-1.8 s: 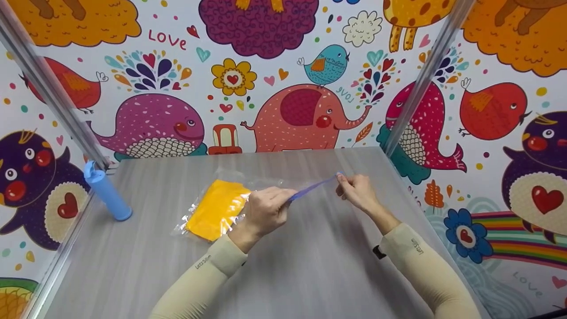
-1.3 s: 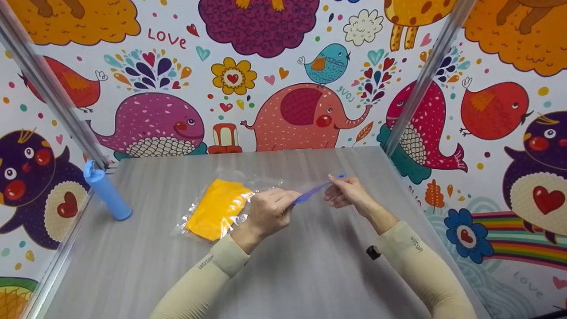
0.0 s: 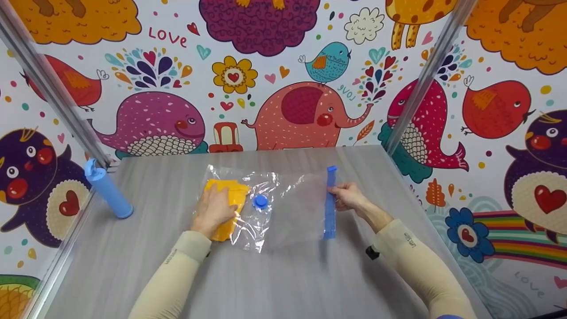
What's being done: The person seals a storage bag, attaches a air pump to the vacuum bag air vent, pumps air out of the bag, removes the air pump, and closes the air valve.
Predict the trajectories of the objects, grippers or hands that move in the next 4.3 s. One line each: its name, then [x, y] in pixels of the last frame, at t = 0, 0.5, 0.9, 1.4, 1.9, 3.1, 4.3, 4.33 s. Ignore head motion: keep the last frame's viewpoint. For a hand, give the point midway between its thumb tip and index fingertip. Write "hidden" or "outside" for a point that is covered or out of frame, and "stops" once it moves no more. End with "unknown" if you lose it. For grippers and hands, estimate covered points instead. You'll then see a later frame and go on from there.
left hand: [233, 201] [219, 209] [217, 214] [216, 220] [220, 219] [252, 208] stops
right hand: [329, 197] [329, 196] [325, 198] [327, 205] [327, 206] [270, 204] [256, 209] [256, 209]

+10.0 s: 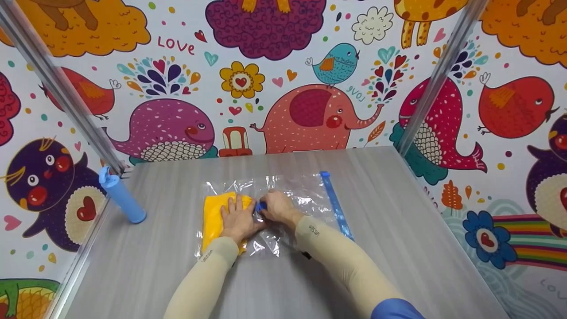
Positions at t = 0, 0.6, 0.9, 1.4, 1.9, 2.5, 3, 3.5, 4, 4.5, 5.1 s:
round blue valve cap: [261, 206] [261, 207] [262, 206] [261, 206] [262, 206] [266, 202] [276, 195] [288, 186] [300, 182] [313, 182] [326, 182]
right hand: [261, 212] [260, 213] [261, 211] [265, 214] [265, 214] [271, 210] [279, 205] [291, 198] [300, 194] [311, 192] [325, 192]

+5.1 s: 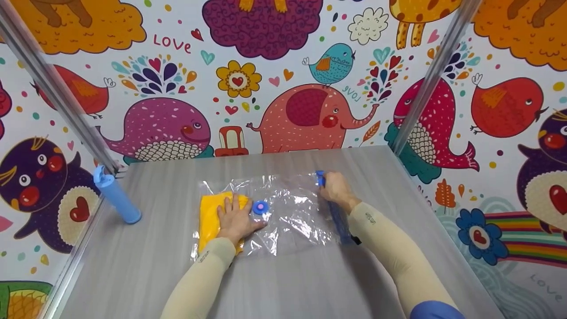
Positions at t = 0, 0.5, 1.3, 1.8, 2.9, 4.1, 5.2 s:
round blue valve cap: [322, 181] [330, 182] [342, 185] [347, 190] [348, 192] hidden [349, 194]
right hand: [321, 191] [328, 190] [342, 192] [348, 199] [347, 195] [332, 193] [308, 202]

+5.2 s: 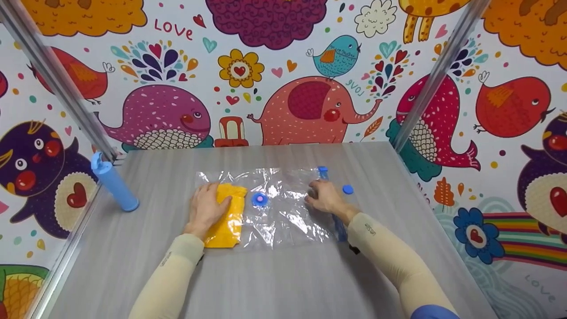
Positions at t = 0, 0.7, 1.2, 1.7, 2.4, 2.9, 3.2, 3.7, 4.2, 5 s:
light blue air pump: [116, 183] [116, 183] [116, 183] [116, 183] [116, 183] [115, 182] [114, 182] [115, 180] [126, 172] [156, 162]
left hand: [223, 194] [178, 201] [155, 210] [127, 214] [108, 180] [104, 176] [104, 180] [106, 179] [119, 168] [152, 157]

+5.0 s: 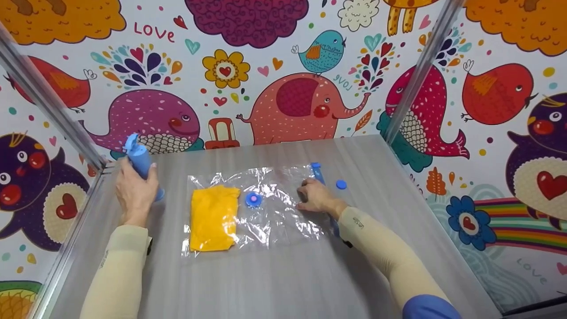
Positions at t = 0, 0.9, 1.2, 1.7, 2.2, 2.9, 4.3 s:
light blue air pump: [144, 168] [174, 163] [189, 163] [207, 164] [226, 165] [243, 171] [253, 177]
left hand: [141, 164] [171, 159] [186, 159] [206, 160] [227, 161] [245, 165] [255, 173]
right hand: [296, 203] [296, 202] [296, 202] [296, 203] [296, 205] [286, 193] [260, 173]

